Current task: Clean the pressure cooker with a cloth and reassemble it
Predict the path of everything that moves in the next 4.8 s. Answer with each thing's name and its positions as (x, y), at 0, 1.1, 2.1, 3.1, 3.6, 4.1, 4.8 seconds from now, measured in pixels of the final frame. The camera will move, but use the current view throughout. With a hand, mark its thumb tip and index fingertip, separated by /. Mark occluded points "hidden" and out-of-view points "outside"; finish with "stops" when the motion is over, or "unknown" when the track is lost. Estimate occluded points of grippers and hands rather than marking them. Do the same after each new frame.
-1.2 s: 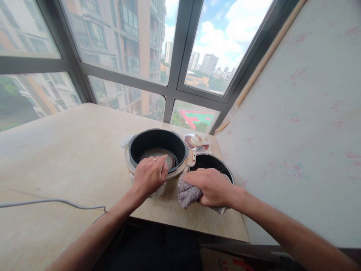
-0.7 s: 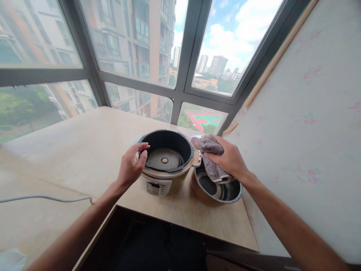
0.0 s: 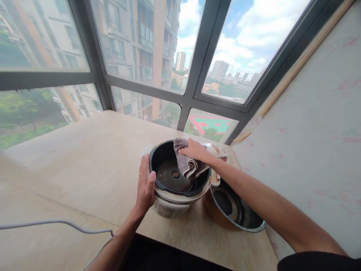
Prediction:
gray-purple cloth: (186, 160) (191, 149) (195, 166) (229, 168) (220, 173) (201, 177) (200, 173)
left hand: (152, 173)/(148, 156) (153, 173)/(153, 158) (153, 173)/(154, 158) (158, 169)/(154, 159) (236, 208)/(206, 155) (209, 171)/(192, 154) (212, 178)/(190, 139)
right hand: (180, 151)/(186, 146) (177, 163)/(178, 167) (191, 179)/(186, 184) (225, 163)/(230, 151) (220, 166)/(218, 155) (217, 166)/(207, 159) (217, 161)/(204, 155)

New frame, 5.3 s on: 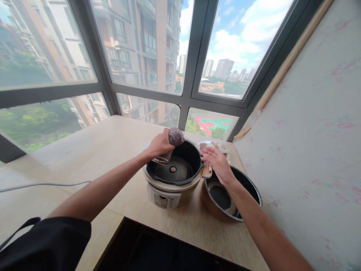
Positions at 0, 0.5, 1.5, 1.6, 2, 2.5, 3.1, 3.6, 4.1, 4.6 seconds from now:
gray-purple cloth: (171, 143) (186, 150) (185, 172) (179, 173) (164, 171) (175, 162) (184, 166) (173, 171) (161, 166) (163, 175)
left hand: (174, 147)/(170, 135) (185, 153)/(184, 142) (178, 180)/(190, 175) (170, 180)/(184, 177) (154, 168)/(169, 175) (172, 159)/(179, 162) (191, 169)/(190, 172) (170, 183)/(169, 191) (157, 166)/(161, 176) (152, 174)/(161, 176)
right hand: (202, 153)/(205, 148) (202, 156)/(202, 154) stops

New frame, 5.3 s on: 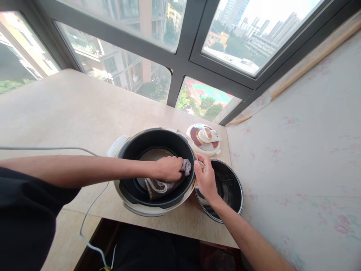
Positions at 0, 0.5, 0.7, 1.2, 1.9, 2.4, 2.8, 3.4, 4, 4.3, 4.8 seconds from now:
gray-purple cloth: (166, 181) (157, 155) (148, 161) (142, 178) (152, 180) (103, 140) (115, 135) (124, 136) (122, 138) (109, 147) (104, 178)
left hand: (179, 173)/(178, 167) (160, 148)/(161, 149) (156, 152)/(157, 152) (150, 172)/(149, 168) (157, 171)/(148, 171) (104, 129)/(86, 128) (120, 129)/(114, 127) (137, 133)/(138, 127) (132, 139)/(141, 129) (120, 145)/(121, 134) (114, 171)/(100, 163)

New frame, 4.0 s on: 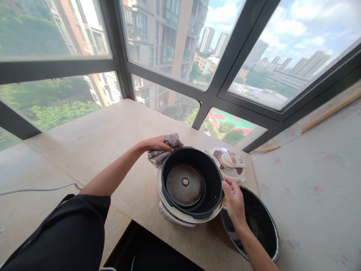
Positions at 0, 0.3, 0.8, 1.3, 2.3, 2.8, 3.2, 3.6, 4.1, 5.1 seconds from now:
gray-purple cloth: (165, 150) (157, 155) (150, 179) (126, 208) (196, 266) outside outside (222, 270) (158, 254) (145, 188)
left hand: (173, 152)/(178, 145) (166, 155)/(164, 147) (159, 174)/(148, 167) (132, 211)/(117, 196) (208, 256)/(192, 227) outside/(249, 250) outside/(256, 258) outside/(211, 235) (168, 258)/(155, 232) (156, 185)/(142, 175)
right hand: (224, 181)/(222, 179) (224, 181)/(222, 179) (224, 181)/(222, 179) (225, 182)/(221, 179) (247, 251)/(239, 231) outside/(241, 245) outside/(251, 257) (224, 267)/(228, 243) outside/(213, 239) (240, 246)/(237, 238)

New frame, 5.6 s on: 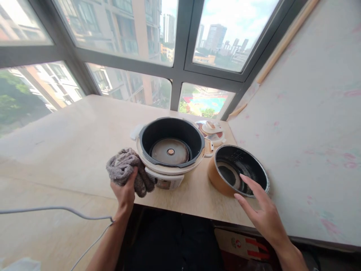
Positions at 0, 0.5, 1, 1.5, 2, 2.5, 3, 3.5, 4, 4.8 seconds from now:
gray-purple cloth: (129, 169) (142, 175) (132, 160) (132, 155) (142, 173) (144, 176) (130, 159) (132, 154) (134, 158) (136, 163)
left hand: (137, 167)/(128, 164) (155, 172)/(150, 168) (136, 149)/(137, 149) (139, 144)/(138, 145) (146, 160)/(141, 158) (155, 174)/(137, 168) (130, 149)/(136, 150) (137, 138)/(139, 141) unknown
right hand: (237, 193)/(240, 176) (203, 149)/(211, 138) (203, 147)/(212, 139) (203, 148)/(211, 140) (203, 147)/(211, 140) (203, 149)/(211, 139) (207, 147)/(212, 140) (204, 142)/(209, 135) (203, 140)/(207, 134) (203, 140)/(205, 133)

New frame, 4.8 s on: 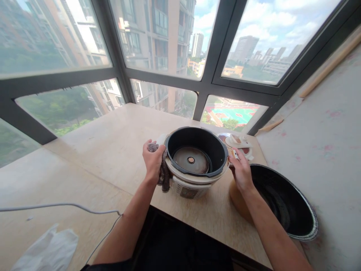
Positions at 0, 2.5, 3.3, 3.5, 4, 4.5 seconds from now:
gray-purple cloth: (161, 167) (163, 169) (173, 181) (176, 185) (195, 195) (205, 201)
left hand: (164, 146)/(153, 141) (163, 156)/(164, 148) unknown
right hand: (229, 154)/(231, 147) (226, 141)/(227, 139) stops

